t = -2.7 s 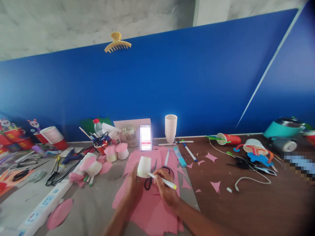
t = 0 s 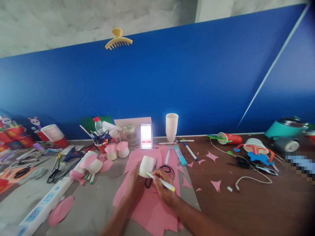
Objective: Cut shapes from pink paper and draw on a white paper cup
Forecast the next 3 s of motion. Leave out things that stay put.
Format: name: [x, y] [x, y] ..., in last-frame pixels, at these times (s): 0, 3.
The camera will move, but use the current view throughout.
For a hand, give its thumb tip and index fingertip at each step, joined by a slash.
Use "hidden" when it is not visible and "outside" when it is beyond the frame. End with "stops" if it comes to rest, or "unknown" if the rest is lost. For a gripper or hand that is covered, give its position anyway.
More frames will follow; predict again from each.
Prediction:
white marker with yellow end: [161, 182] [162, 173]
left hand: [145, 171]/[150, 170] [150, 176]/[153, 171]
right hand: [155, 175]/[152, 178] [154, 169]/[154, 164]

